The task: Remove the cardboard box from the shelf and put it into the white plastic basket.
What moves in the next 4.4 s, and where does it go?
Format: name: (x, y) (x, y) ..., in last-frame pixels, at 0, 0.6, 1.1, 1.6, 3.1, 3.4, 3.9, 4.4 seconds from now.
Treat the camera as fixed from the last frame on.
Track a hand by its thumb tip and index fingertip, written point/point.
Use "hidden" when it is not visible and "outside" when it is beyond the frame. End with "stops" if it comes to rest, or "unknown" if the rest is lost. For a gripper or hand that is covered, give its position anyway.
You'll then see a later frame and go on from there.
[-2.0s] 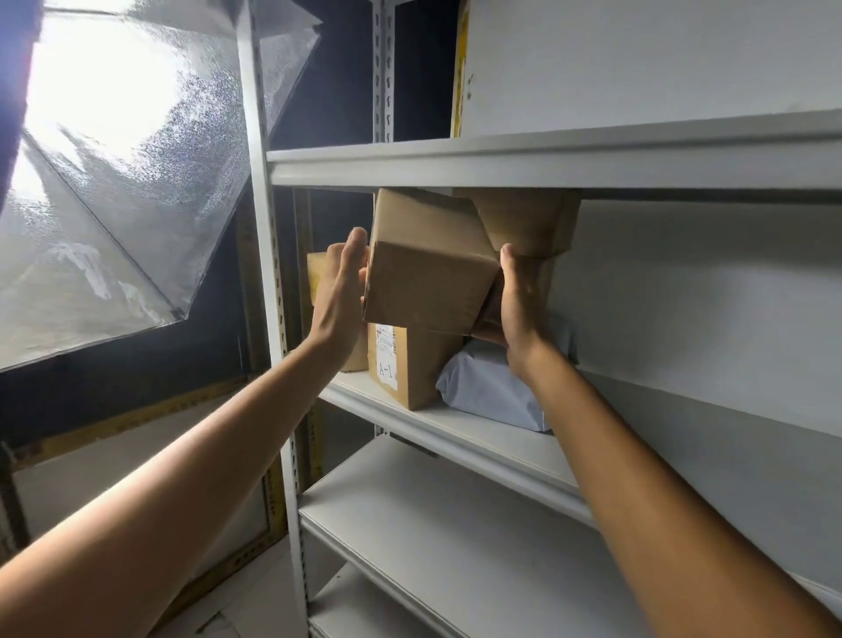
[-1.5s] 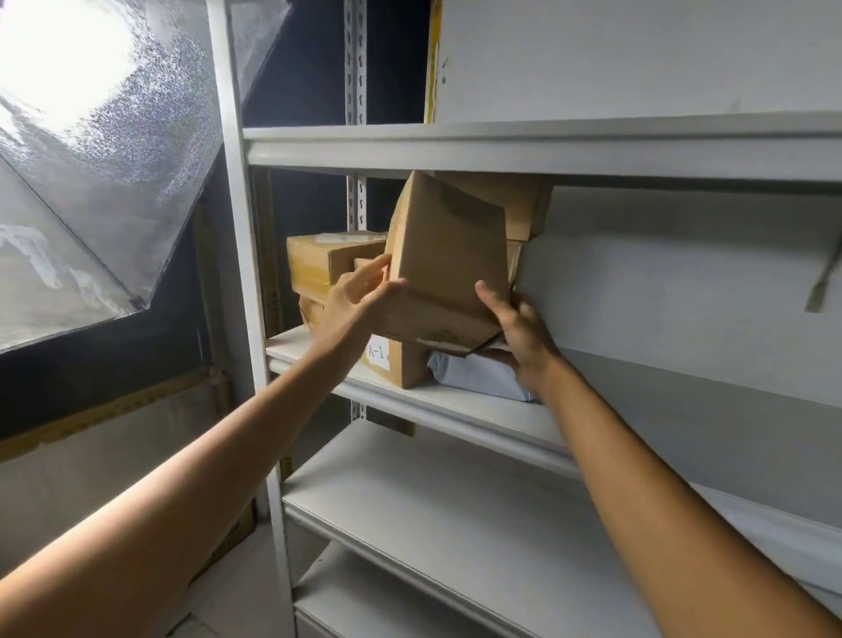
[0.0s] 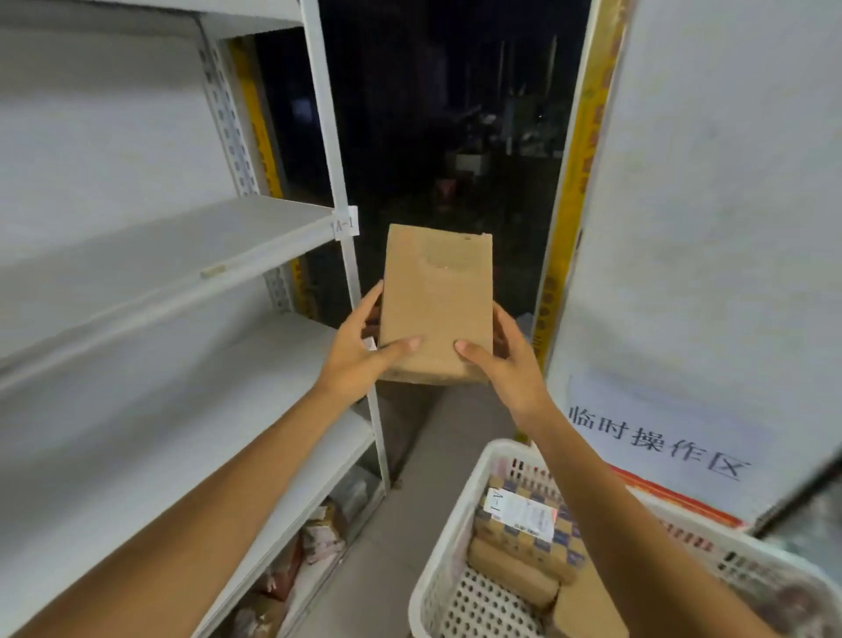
plain brown cardboard box: (437, 304) (674, 451) (744, 562) (637, 566) outside hidden hidden hidden
left hand: (425, 341)/(389, 282) (623, 468)/(606, 405) (683, 579)/(657, 515) (607, 596)/(595, 558) (314, 536)/(300, 493) (71, 605)/(45, 551) unknown
right hand: (456, 341)/(482, 302) (674, 496)/(703, 466) (736, 607)/(752, 578) (646, 613)/(659, 594) (351, 478)/(340, 457) (120, 531)/(111, 479) outside unknown

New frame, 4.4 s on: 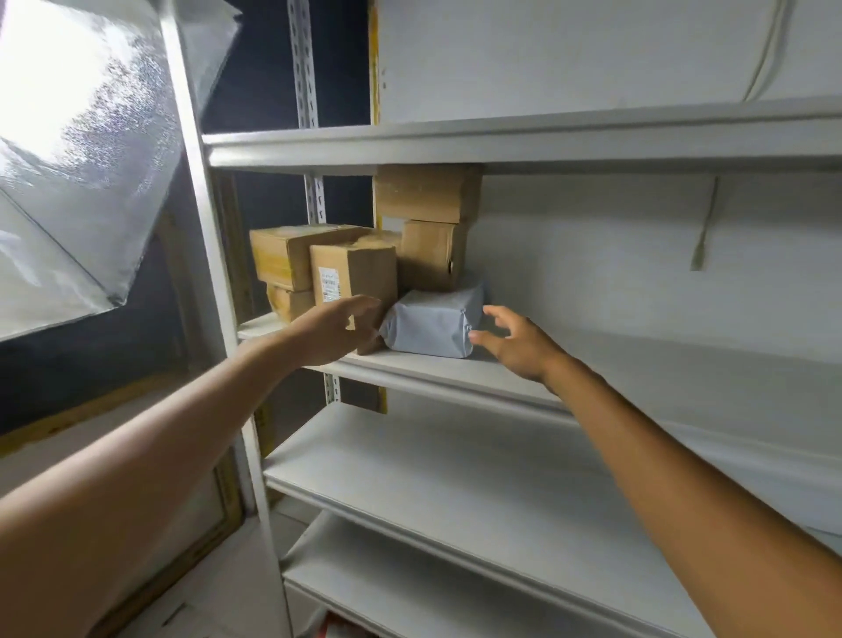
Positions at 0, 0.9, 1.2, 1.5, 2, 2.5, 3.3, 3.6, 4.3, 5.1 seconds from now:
wide cardboard box with white A-1 label: (428, 192) (428, 192) (427, 193) (427, 193) (438, 195) (476, 214) (566, 286) (650, 323) outside hidden
left hand: (374, 326)/(382, 298) (388, 225)/(375, 192) (392, 220)/(384, 190) (394, 215)/(381, 194) (393, 217)/(390, 202) (425, 242)/(429, 215) (525, 294)/(515, 259) (571, 292)/(580, 303) outside unknown
right hand: (469, 331)/(482, 305) (456, 218)/(475, 203) (446, 207)/(467, 193) (439, 205)/(460, 188) (456, 211)/(476, 188) (501, 248)/(513, 228) (644, 289)/(617, 295) (738, 334)/(736, 339) unknown

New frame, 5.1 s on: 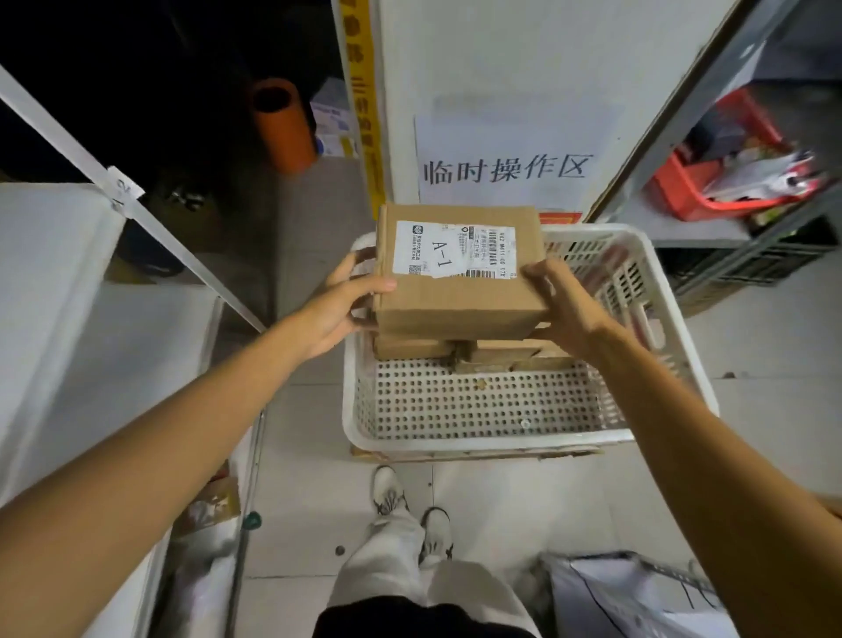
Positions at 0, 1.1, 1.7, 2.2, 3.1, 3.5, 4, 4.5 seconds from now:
wide cardboard box with white A-1 label: (459, 271) (434, 385) (420, 391) (412, 385) (412, 385) hidden hidden hidden
left hand: (400, 287)/(390, 253) (426, 414)/(422, 372) (408, 408)/(420, 371) (417, 394)/(418, 372) (17, 264)/outside unknown
right hand: (521, 274)/(515, 275) (451, 391)/(468, 380) (434, 403)/(451, 385) (442, 383)/(449, 380) (95, 204)/(86, 156) outside unknown

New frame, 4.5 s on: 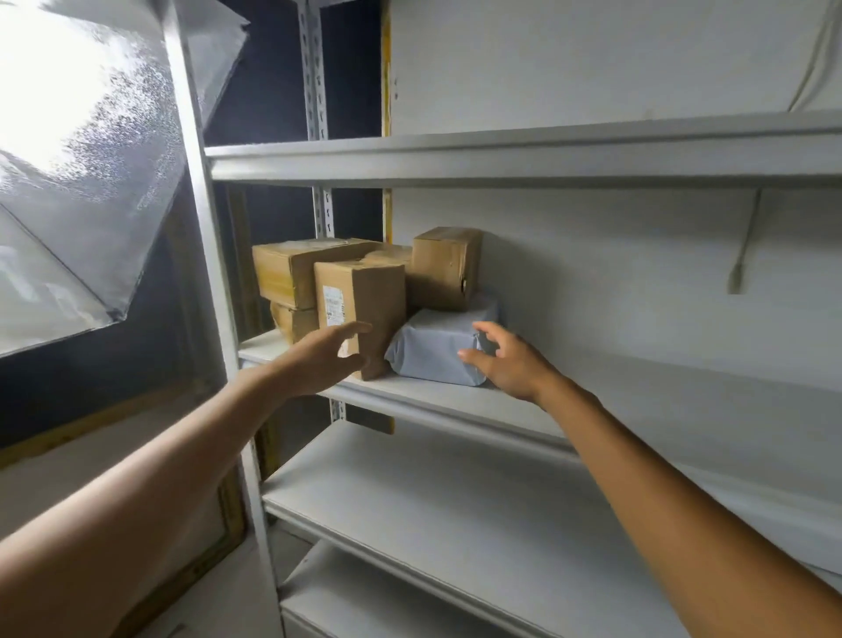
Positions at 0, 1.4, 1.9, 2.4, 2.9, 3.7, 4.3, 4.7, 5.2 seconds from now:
narrow taped cardboard box: (446, 267) (459, 273) (486, 268) (519, 267) (588, 298) outside hidden hidden hidden
left hand: (369, 355)/(374, 322) (461, 243)/(459, 229) (489, 254)/(493, 243) (519, 289)/(499, 265) (559, 314)/(560, 288) outside unknown
right hand: (458, 350)/(470, 321) (479, 237)/(473, 240) (518, 252)/(511, 245) (538, 283)/(542, 273) (597, 311)/(608, 296) unknown

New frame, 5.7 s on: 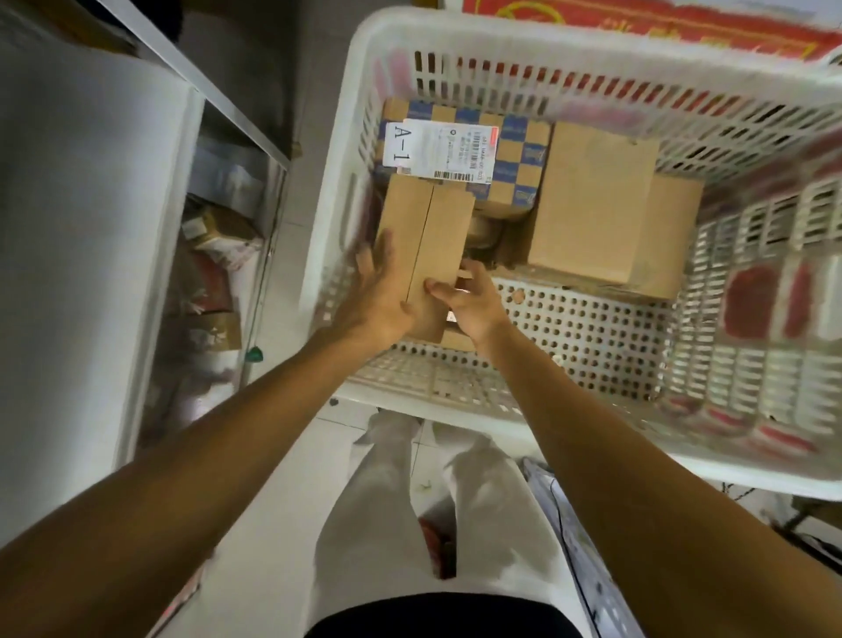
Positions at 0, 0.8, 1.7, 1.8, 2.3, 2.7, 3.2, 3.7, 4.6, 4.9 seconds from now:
narrow taped cardboard box: (421, 257) (407, 246) hidden hidden hidden hidden hidden hidden hidden hidden
left hand: (406, 303)/(386, 226) (404, 268)/(400, 234) unknown
right hand: (428, 284)/(448, 268) (431, 263)/(433, 255) unknown

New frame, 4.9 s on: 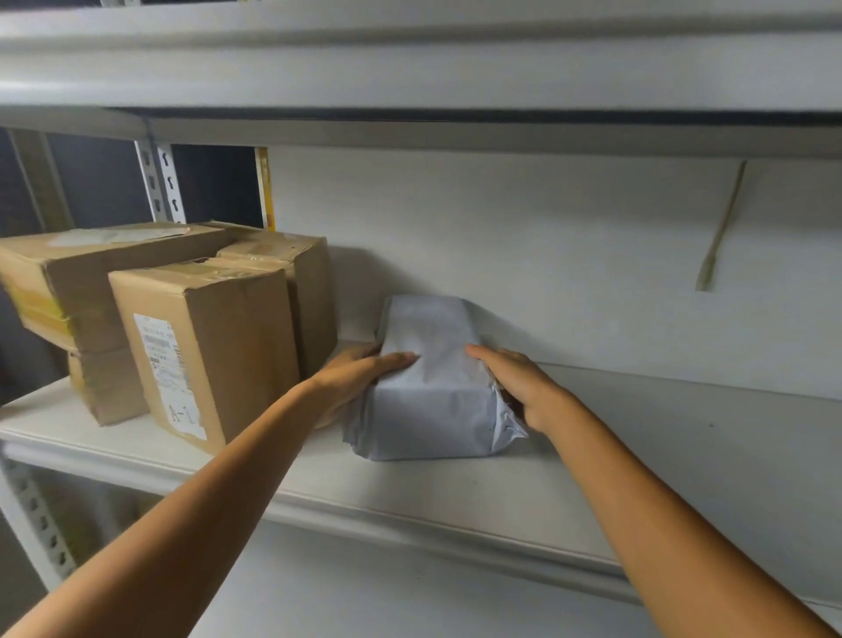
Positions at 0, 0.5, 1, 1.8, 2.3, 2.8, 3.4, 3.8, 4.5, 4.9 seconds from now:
gray plastic mailer parcel: (429, 379) (435, 392) (481, 387) hidden hidden hidden hidden hidden hidden hidden
left hand: (417, 361)/(411, 360) (416, 376)/(412, 339) (445, 452)/(451, 365) outside unknown
right hand: (463, 349)/(460, 364) (476, 368)/(464, 363) (537, 425)/(543, 389) unknown

